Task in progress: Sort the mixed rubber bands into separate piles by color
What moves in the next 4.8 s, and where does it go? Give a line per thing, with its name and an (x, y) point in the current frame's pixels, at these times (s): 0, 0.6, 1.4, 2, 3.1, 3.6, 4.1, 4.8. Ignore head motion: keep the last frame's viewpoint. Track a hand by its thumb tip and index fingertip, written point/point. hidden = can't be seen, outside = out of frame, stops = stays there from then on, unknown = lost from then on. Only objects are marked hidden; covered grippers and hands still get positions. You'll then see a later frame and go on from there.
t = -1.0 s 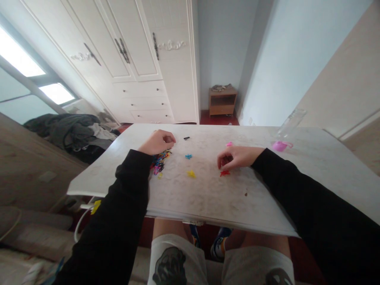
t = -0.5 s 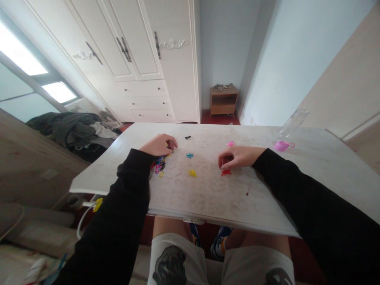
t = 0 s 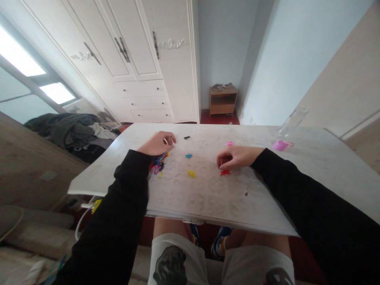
black rubber band: (173, 146) (191, 152) (194, 158) (196, 159) (196, 152) (181, 137) (184, 140) (187, 138)
left hand: (169, 148)/(174, 145) (192, 155)/(188, 150) (195, 161)/(192, 154) (194, 165)/(194, 158) (196, 155)/(193, 153) (181, 137)/(181, 137) (179, 142)/(182, 142) (178, 142)/(184, 140)
right hand: (220, 170)/(221, 170) (213, 165)/(207, 159) (207, 177)/(193, 163) (209, 173)/(197, 162) (209, 170)/(196, 155) (209, 171)/(198, 156) (209, 172)/(199, 160) (209, 173)/(200, 163)

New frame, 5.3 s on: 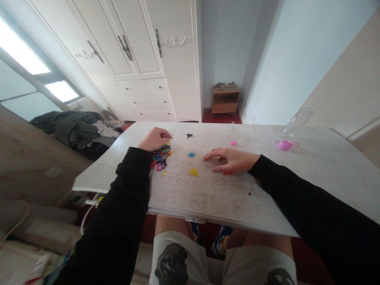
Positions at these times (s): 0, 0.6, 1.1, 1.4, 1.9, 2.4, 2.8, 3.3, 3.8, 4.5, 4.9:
yellow rubber band: hidden hidden hidden hidden hidden hidden hidden (192, 148) (199, 152) (197, 154) (196, 166)
pink rubber band: hidden hidden hidden hidden hidden hidden hidden hidden (198, 156) (207, 156) (225, 137)
left hand: (167, 140)/(170, 141) (168, 143)/(168, 140) (166, 139)/(168, 137) (167, 140)/(168, 137) (166, 140)/(168, 136) (176, 145)/(176, 140) (173, 140)/(174, 136) (195, 151)/(193, 144) (201, 155)/(199, 147) (199, 157)/(196, 150) (196, 169)/(196, 163)
right hand: (212, 172)/(203, 163) (212, 172)/(204, 164) (212, 172)/(204, 165) (212, 172)/(205, 166) (212, 173)/(204, 167) (213, 173)/(205, 167) (212, 172)/(205, 167) (212, 171)/(201, 158) (211, 175)/(198, 162) (212, 161)/(207, 158) (224, 137)/(224, 137)

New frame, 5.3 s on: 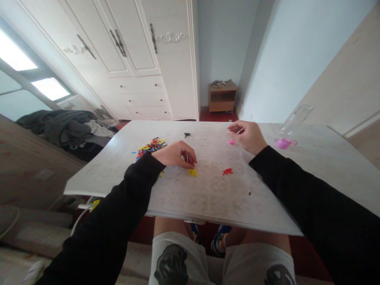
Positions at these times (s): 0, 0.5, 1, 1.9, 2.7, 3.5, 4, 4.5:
black rubber band: hidden hidden hidden hidden hidden (165, 134) (182, 137) (194, 146)
left hand: (194, 169)/(195, 166) (195, 166)/(195, 164) (179, 133)/(178, 134) (160, 143)/(164, 139) (163, 144)/(165, 141) (165, 138)/(166, 134) (184, 140)/(180, 137) (195, 146)/(193, 146)
right hand: (229, 131)/(227, 130) (234, 137)/(232, 138) (233, 136)/(231, 138) (232, 136)/(231, 138) (230, 137)/(230, 140) (230, 138)/(230, 140) (225, 141)/(223, 143) (212, 160)/(202, 153)

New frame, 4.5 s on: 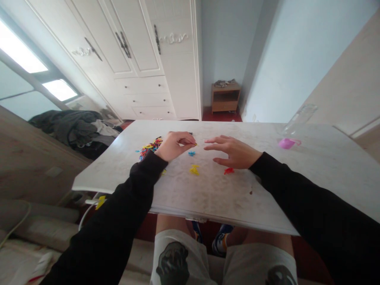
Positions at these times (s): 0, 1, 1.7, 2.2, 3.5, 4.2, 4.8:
black rubber band: (196, 145) (192, 141) (189, 136) hidden hidden hidden hidden
left hand: (197, 146)/(195, 145) (189, 143)/(193, 142) (184, 140)/(189, 139) (190, 142)/(194, 136) (167, 153)/(179, 149) (166, 150)/(173, 147) (166, 146)/(174, 142)
right hand: (214, 160)/(204, 152) (207, 181)/(195, 169) (207, 170)/(207, 167) (208, 168)/(208, 166) (209, 166)/(209, 164) (209, 164)/(210, 165) (209, 164)/(211, 166)

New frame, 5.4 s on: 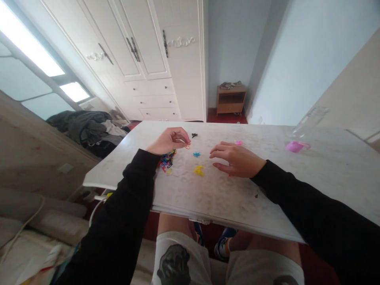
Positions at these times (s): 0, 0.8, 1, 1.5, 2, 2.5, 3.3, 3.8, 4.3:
red rubber band: (188, 146) (201, 153) (201, 154) (212, 149) (215, 149) (230, 166) (233, 173) (235, 174) hidden
yellow rubber band: (189, 144) (199, 151) (199, 152) (201, 164) (201, 168) hidden hidden hidden hidden
left hand: (189, 147)/(187, 142) (202, 154)/(199, 149) (202, 155)/(198, 150) (202, 166)/(200, 156) (201, 169)/(203, 159) (195, 147)/(193, 148) (194, 148)/(192, 149) (193, 147)/(191, 148) (171, 123)/(170, 126)
right hand: (213, 164)/(210, 162) (211, 169)/(199, 158) (211, 167)/(200, 158) (217, 152)/(214, 154) (219, 152)/(217, 154) (233, 166)/(233, 168) (236, 176)/(237, 175) (237, 177)/(236, 170) (229, 145)/(229, 146)

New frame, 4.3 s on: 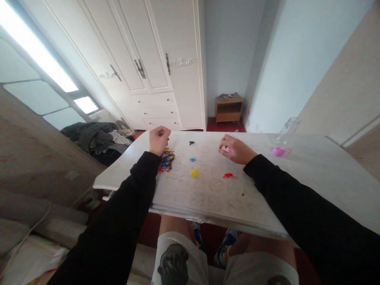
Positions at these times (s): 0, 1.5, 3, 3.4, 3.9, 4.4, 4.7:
yellow rubber band: hidden (160, 155) (191, 169) (195, 172) hidden hidden hidden
left hand: (171, 133)/(171, 135) (159, 154)/(157, 155) (191, 165)/(192, 167) (183, 160)/(185, 160) (162, 161)/(167, 159) (163, 164)/(165, 165) (160, 159)/(162, 159)

